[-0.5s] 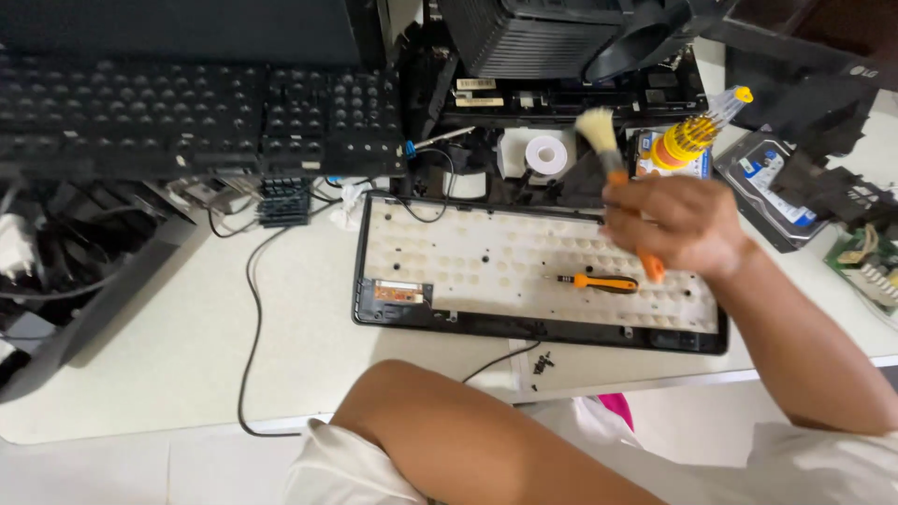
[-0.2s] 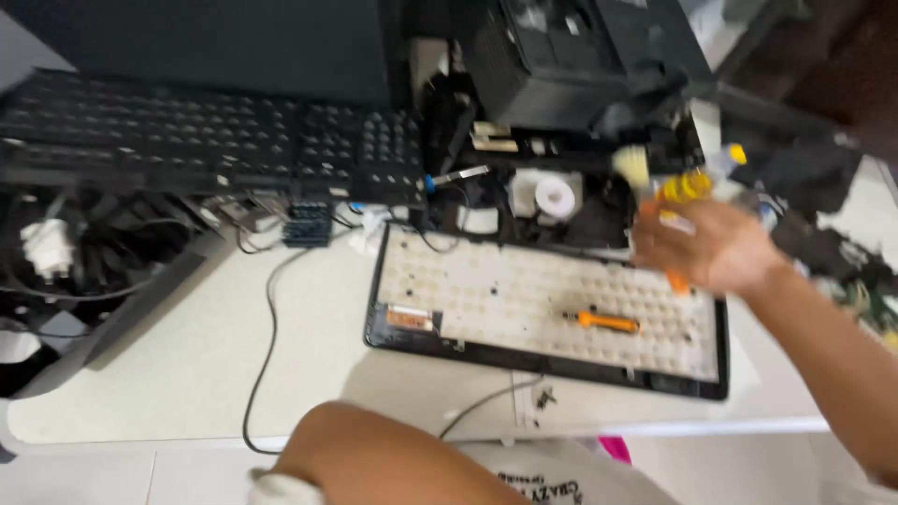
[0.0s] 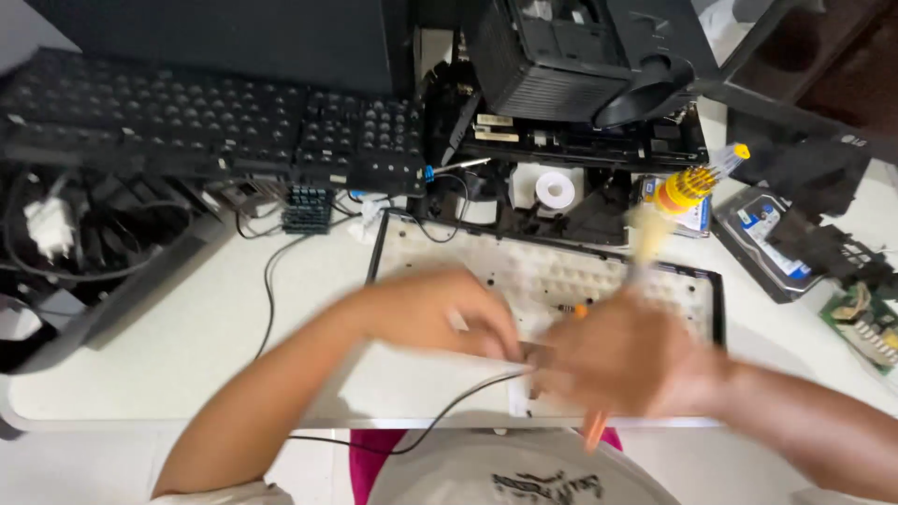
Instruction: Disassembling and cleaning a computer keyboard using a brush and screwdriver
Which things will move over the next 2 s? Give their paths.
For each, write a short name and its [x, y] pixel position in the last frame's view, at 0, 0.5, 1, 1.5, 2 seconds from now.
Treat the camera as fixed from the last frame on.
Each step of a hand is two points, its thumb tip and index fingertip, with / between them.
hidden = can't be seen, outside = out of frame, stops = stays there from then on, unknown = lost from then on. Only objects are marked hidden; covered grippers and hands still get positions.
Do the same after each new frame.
orange-handled paint brush: [624, 320] [650, 308] [671, 298] [657, 305] [680, 338]
orange and black screwdriver: [578, 310] [578, 310] [578, 310] [583, 298] [616, 325]
left hand: [499, 363]/[512, 368] [364, 156]/[368, 152] [475, 328]/[487, 291] [492, 343]/[503, 277] [477, 360]/[477, 355]
right hand: [545, 395]/[546, 386] [364, 446]/[367, 464] [590, 323]/[594, 306] [585, 316]/[586, 297] [617, 333]/[625, 322]

